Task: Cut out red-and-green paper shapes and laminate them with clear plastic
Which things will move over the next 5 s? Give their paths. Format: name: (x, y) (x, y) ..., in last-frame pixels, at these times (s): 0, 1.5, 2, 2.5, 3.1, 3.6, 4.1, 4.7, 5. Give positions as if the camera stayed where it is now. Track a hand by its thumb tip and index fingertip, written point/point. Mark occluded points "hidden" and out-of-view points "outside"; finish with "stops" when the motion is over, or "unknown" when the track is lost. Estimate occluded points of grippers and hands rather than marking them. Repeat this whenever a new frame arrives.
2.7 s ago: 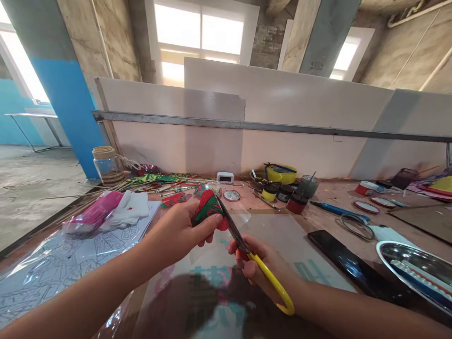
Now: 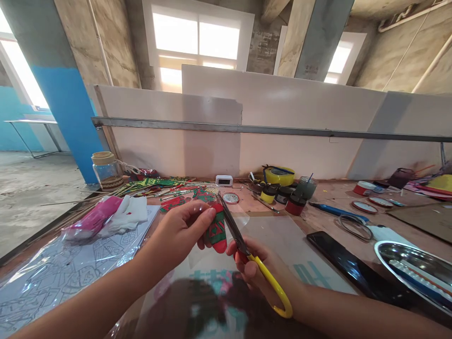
red-and-green paper shape in clear plastic: (215, 227) (216, 242) (217, 242) (213, 239) (212, 222) (208, 219) (208, 222) stops
left hand: (215, 208)/(214, 227) (226, 225)/(217, 245) (226, 226)/(219, 244) (224, 227)/(217, 234) (226, 220)/(222, 235) (223, 219)/(209, 239) (222, 220)/(207, 240) (225, 225)/(213, 246) (222, 226)/(210, 244)

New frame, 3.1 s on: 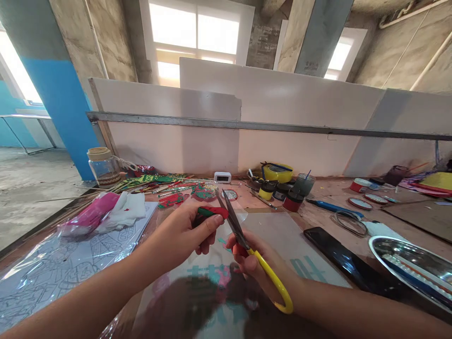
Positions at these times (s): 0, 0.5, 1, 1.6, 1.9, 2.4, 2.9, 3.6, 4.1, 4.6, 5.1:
left hand: (224, 216)/(219, 231) (221, 215)/(207, 234) (220, 216)/(204, 236) (223, 220)/(211, 241) (219, 222)/(208, 240) (213, 211)/(211, 225) (212, 213)/(210, 227) (216, 220)/(216, 233) (217, 220)/(213, 234) (218, 220)/(211, 235) (215, 224)/(208, 238)
right hand: (247, 258)/(228, 251) (242, 258)/(228, 252) (240, 261)/(223, 254) (244, 264)/(227, 255) (240, 266)/(226, 256) (242, 262)/(227, 254) (234, 262)/(224, 254) (239, 262)/(226, 255) (234, 260)/(227, 255) (228, 264)/(227, 256) (228, 270)/(228, 260)

